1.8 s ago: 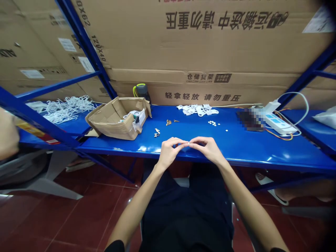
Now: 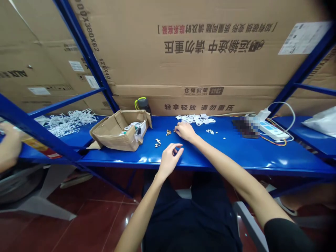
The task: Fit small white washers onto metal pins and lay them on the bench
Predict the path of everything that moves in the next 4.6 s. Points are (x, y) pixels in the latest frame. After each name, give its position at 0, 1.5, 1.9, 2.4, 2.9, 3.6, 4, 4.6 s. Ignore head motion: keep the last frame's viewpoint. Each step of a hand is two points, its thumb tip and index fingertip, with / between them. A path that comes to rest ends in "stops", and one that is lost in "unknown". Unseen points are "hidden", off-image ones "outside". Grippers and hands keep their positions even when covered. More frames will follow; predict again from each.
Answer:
metal pin: (175, 132) (180, 151) (182, 151) (183, 152) (186, 151) (188, 152) (188, 153) (189, 147)
small white washer: (224, 138) (224, 138) (221, 141) (218, 143) (191, 151) (188, 152) (188, 153) (189, 147)
left hand: (183, 148)/(183, 146) (178, 150)/(179, 150) (179, 150)/(180, 152) (180, 151)/(182, 153) (183, 151)/(184, 153) (186, 152)/(187, 154) (187, 152)/(188, 155) (189, 145)/(189, 147)
right hand: (177, 130)/(176, 131) (223, 139)/(223, 134) (223, 140)/(220, 141) (219, 141)/(217, 142) (191, 152)/(190, 152) (190, 154)/(190, 153) (191, 154)/(189, 152) (189, 146)/(187, 146)

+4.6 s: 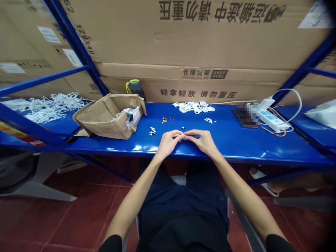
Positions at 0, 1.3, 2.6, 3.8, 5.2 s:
metal pin: (185, 136) (184, 123) stops
small white washer: (185, 136) (183, 122) stops
small white washer: hidden hidden hidden (202, 118) (186, 116)
left hand: (185, 134)/(185, 135) (181, 123)/(181, 123) (173, 116)/(174, 117) (174, 119)/(173, 122) (177, 117)/(177, 118)
right hand: (185, 135)/(183, 134) (198, 118)/(195, 119) (210, 115)/(206, 116) (203, 120)/(204, 119) (188, 117)/(186, 117)

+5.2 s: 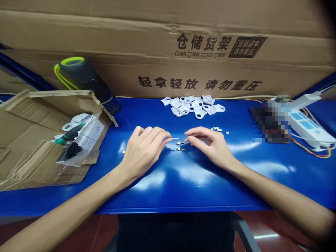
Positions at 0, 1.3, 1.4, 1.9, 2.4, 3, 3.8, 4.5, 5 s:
metal pin: (175, 139) (158, 133) (160, 137) (160, 138) (174, 154) (172, 148) (178, 155) (177, 159) (178, 156)
small white washer: (186, 139) hidden hidden hidden (174, 167) (178, 160) (181, 157) (178, 159) (178, 155)
left hand: (169, 140)/(169, 138) (155, 138)/(152, 137) (156, 141)/(153, 140) (156, 141)/(153, 141) (169, 153)/(171, 154) (165, 148)/(167, 147) (174, 156)/(176, 155) (176, 158)/(176, 161) (176, 155)/(175, 156)
right hand: (188, 139)/(185, 136) (196, 141)/(188, 141) (197, 140)/(188, 141) (197, 141)/(187, 141) (190, 157)/(182, 157) (180, 161)/(177, 162) (182, 160)/(181, 157) (183, 164)/(179, 164) (183, 160)/(177, 153)

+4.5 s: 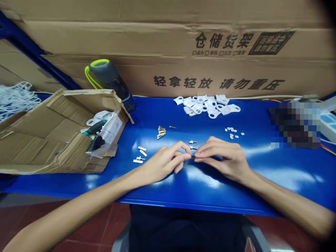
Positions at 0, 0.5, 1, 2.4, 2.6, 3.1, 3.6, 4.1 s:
metal pin: (193, 156) (194, 153) (194, 153) (194, 137) stops
metal pin: (173, 127) (173, 127) (173, 127) (180, 129) (183, 130) (185, 132) (187, 135) (189, 141)
small white washer: (194, 156) (193, 152) (192, 153) (192, 137) stops
small white washer: hidden hidden hidden hidden hidden hidden (227, 129) (202, 144)
left hand: (191, 156)/(190, 158) (191, 152)/(188, 153) (187, 155)/(186, 154) (177, 130)/(175, 131) (179, 131)/(178, 131) (181, 133)/(180, 133) (183, 135)/(181, 136) (188, 141)/(187, 140)
right hand: (198, 161)/(195, 161) (198, 157)/(192, 150) (196, 156)/(193, 156) (197, 137)/(195, 138) (199, 135)/(196, 136) (215, 126)/(208, 126) (227, 130)/(225, 130) (204, 146)/(202, 144)

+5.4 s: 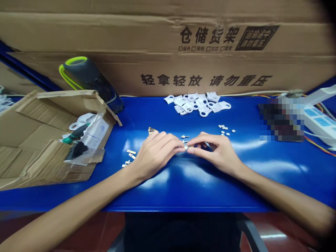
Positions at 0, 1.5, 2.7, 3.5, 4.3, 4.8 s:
metal pin: (186, 148) (186, 132) stops
metal pin: hidden (153, 130) (168, 129) (184, 150) (183, 153) (185, 160)
small white washer: (186, 148) (184, 132) stops
small white washer: hidden hidden (217, 127) (184, 151) (183, 154) (184, 161)
left hand: (182, 149)/(182, 148) (155, 128)/(154, 129) (165, 131)/(167, 128) (182, 152)/(182, 151) (185, 155)/(179, 152) (186, 169)/(185, 162)
right hand: (188, 151)/(186, 147) (213, 118)/(208, 118) (218, 125)/(216, 128) (192, 157)/(183, 155) (190, 157)/(183, 154) (189, 161)/(182, 161)

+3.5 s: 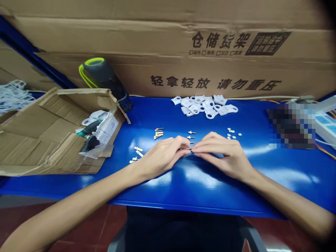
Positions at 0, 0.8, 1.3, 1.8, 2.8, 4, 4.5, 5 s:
metal pin: (190, 149) (190, 152) (191, 159) (189, 159) (198, 122) (231, 129) (236, 128) hidden
small white washer: (192, 150) (190, 152) (191, 159) (188, 159) (197, 123) (229, 129) (235, 128) hidden
left hand: (188, 152)/(188, 151) (191, 154)/(185, 151) (191, 168)/(191, 161) (194, 166)/(186, 157) (167, 127)/(166, 127) (177, 142)/(188, 137) (177, 143)/(192, 141) (174, 142)/(190, 139)
right hand: (198, 157)/(190, 154) (196, 157)/(190, 153) (195, 161)/(189, 160) (194, 161)/(190, 160) (202, 124)/(199, 124) (237, 128)/(238, 130) (196, 141)/(192, 138) (205, 140)/(204, 141)

